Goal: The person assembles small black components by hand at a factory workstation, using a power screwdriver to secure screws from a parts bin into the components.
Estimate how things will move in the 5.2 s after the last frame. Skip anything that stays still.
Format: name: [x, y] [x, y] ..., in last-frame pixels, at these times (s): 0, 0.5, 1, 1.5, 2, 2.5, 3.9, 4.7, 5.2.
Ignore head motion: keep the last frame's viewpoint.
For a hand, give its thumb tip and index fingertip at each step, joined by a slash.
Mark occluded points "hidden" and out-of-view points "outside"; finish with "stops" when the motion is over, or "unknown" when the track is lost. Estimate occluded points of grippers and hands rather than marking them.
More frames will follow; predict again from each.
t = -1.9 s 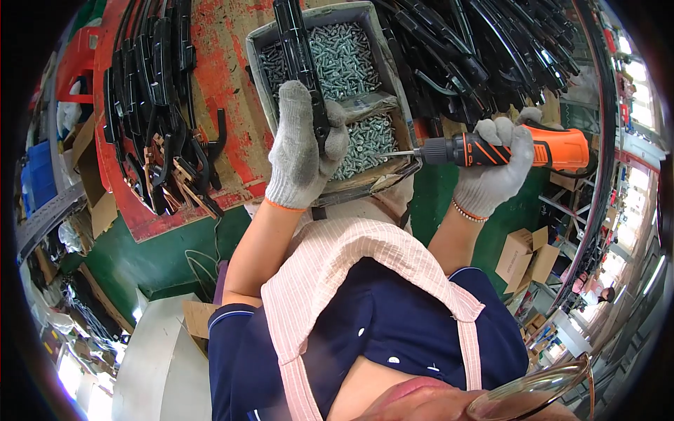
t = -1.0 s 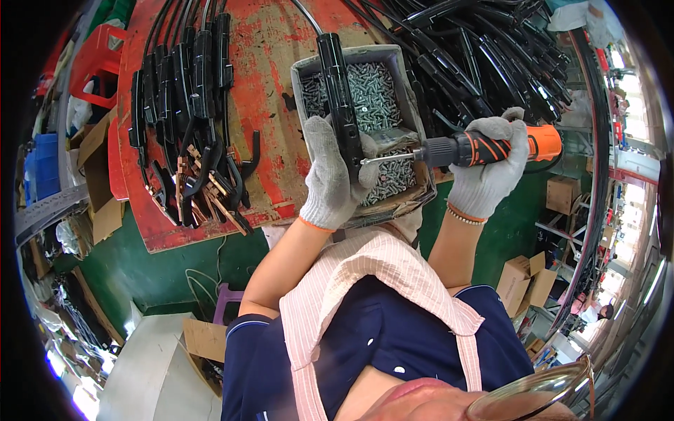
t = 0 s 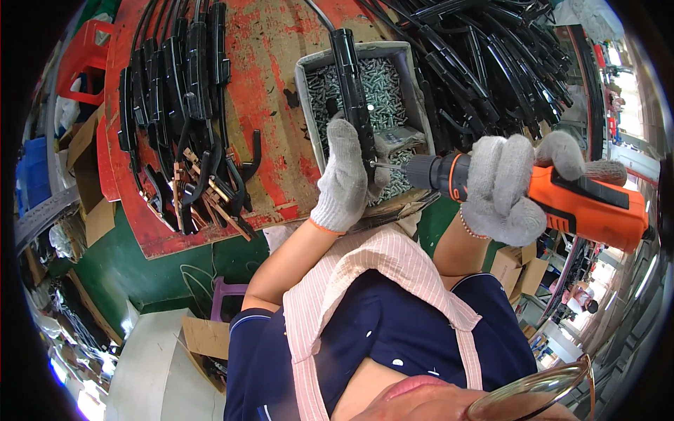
orange and black power screwdriver: [524, 193] [515, 188] [536, 178] [536, 138] [504, 117] [510, 131] [531, 166] [523, 140] [549, 150]
black electrode holder with cable: [356, 111] [360, 108] [351, 105] [340, 106] [342, 109] [349, 108] [355, 107] [362, 111] [348, 104]
left hand: [337, 120]/[367, 122] [340, 128]/[371, 131] [346, 122]/[354, 118] [371, 137]/[370, 138] [380, 146]/[351, 124] [393, 141]/[356, 120] [393, 138]/[347, 114] [401, 143]/[352, 118] [388, 143]/[347, 110]
right hand: [542, 237]/[586, 151] [522, 187]/[593, 164] [505, 160]/[552, 116] [555, 137]/[565, 113] [512, 102]/[526, 88] [543, 117]/[546, 110] [555, 150]/[575, 120] [523, 113]/[552, 75] [465, 116]/[548, 76]

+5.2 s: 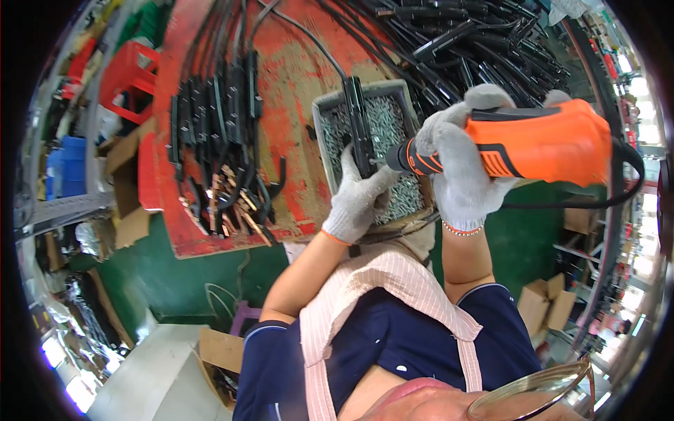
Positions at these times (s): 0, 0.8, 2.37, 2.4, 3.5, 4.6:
orange and black power screwdriver: [499, 145] [561, 251] [403, 170] [403, 170] hidden hidden
black electrode holder with cable: [360, 139] [499, 120] hidden hidden hidden hidden
black electrode holder with cable: [253, 103] [253, 103] [323, 84] [322, 83] [331, 91] [337, 87]
left hand: [393, 171]/[362, 145] [520, 164]/[486, 130] [329, 149]/[315, 147] [323, 151]/[311, 147] [304, 89]/[299, 65] [357, 114]/[338, 78]
right hand: [438, 135]/[498, 85] [579, 243]/[593, 253] [331, 36]/[309, 47] [329, 40]/[311, 50] [343, 24]/[341, 36] [385, 34]/[367, 49]

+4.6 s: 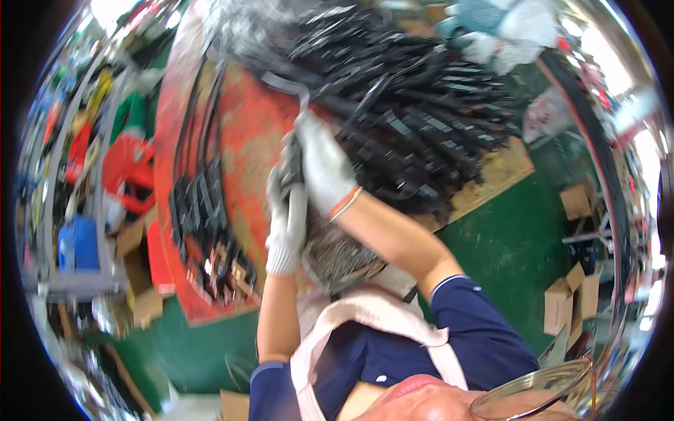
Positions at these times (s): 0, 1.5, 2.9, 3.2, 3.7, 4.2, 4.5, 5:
orange and black power screwdriver: hidden [482, 185] [457, 223] [451, 225] [451, 224] [456, 226] [455, 225] [462, 218]
black electrode holder with cable: [295, 168] [319, 204] [312, 212] [317, 210] stops
left hand: [309, 187]/[291, 162] [338, 229]/[332, 221] [328, 225]/[333, 219] [335, 221]/[340, 228] [342, 224]/[336, 225] [342, 225]/[335, 223] [343, 225]/[335, 222] [338, 217]/[338, 224]
right hand: [312, 119]/[302, 135] [519, 183]/[513, 139] [455, 214]/[500, 181] [446, 215]/[488, 181] [445, 214]/[475, 183] [451, 214]/[479, 182] [450, 214]/[490, 179] [487, 191]/[488, 181]

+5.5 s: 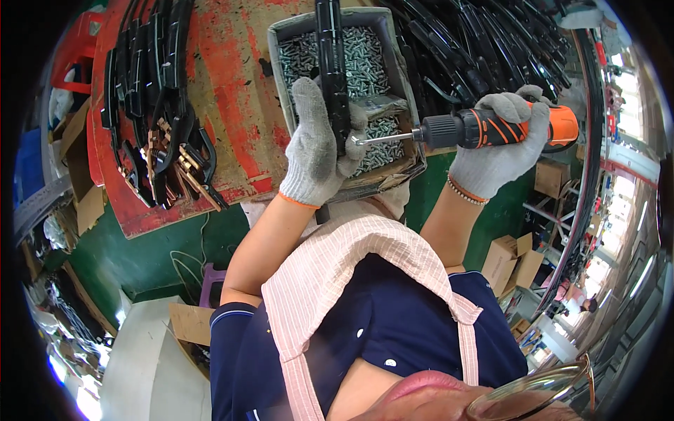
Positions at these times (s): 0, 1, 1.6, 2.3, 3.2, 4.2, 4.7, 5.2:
orange and black power screwdriver: [497, 127] [511, 165] [523, 156] [503, 67] [527, 108] [527, 129] [518, 122] [518, 117]
black electrode holder with cable: [335, 84] [338, 80] [334, 78] [322, 77] [322, 80] [326, 72] stops
left hand: [299, 80]/[356, 111] [313, 87]/[354, 106] [313, 83]/[355, 119] [347, 118]/[329, 90] [353, 115]/[322, 88] [363, 113]/[331, 84] stops
right hand: [545, 113]/[543, 102] [514, 142]/[569, 99] [559, 172]/[606, 130] [489, 36]/[521, 30] [547, 97]/[566, 102] [544, 117]/[566, 121] [531, 108]/[553, 113] [534, 104]/[545, 102]

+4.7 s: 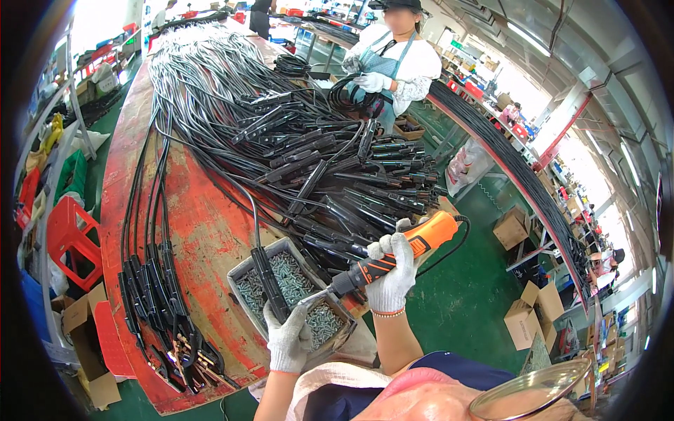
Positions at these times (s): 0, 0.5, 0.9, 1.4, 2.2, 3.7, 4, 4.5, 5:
orange and black power screwdriver: [396, 254] [392, 252] [393, 254] [392, 254] [383, 255] [361, 269] [365, 266] [479, 284] [459, 270]
black electrode holder with cable: [273, 292] [273, 291] [273, 291] [274, 291] [282, 291] [289, 296] [283, 295] [323, 246] [338, 257]
left hand: [302, 309]/[280, 299] [303, 311]/[280, 300] [303, 313]/[278, 299] [303, 310]/[281, 299] [311, 308]/[283, 297] [316, 313]/[288, 303] [311, 314]/[286, 304] [351, 256]/[346, 258] [363, 273]/[343, 241]
right hand: [395, 239]/[418, 223] [394, 236]/[405, 224] [395, 239]/[419, 223] [397, 236]/[410, 224] [393, 228]/[393, 223] [337, 259]/[363, 218] [328, 266]/[382, 212] [498, 266]/[516, 262] [464, 250]/[469, 234]

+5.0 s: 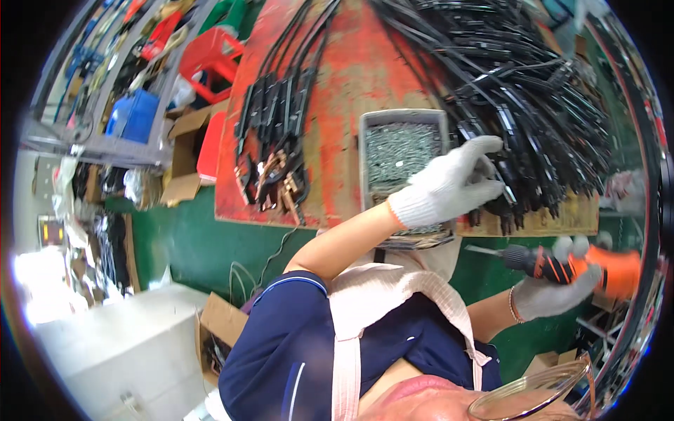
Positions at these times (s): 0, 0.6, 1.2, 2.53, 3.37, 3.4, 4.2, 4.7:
orange and black power screwdriver: [569, 267] [406, 126] [423, 131] stops
black electrode holder with cable: [297, 114] [297, 114] [297, 114] [303, 103] [316, 91] [315, 91] [384, 137] [379, 138]
left hand: [493, 191]/[492, 146] [281, 179]/[271, 173] [307, 167]/[293, 164] [282, 130]/[280, 112] [302, 115]/[289, 94] [307, 118]/[292, 97] [399, 166]/[389, 154] [399, 172]/[381, 145]
right hand: [589, 252]/[601, 241] [403, 142]/[424, 101] [300, 97]/[313, 99] [292, 79]/[295, 85] [304, 57]/[307, 63] [306, 56]/[310, 61] [426, 198]/[448, 171] [438, 203]/[449, 183]

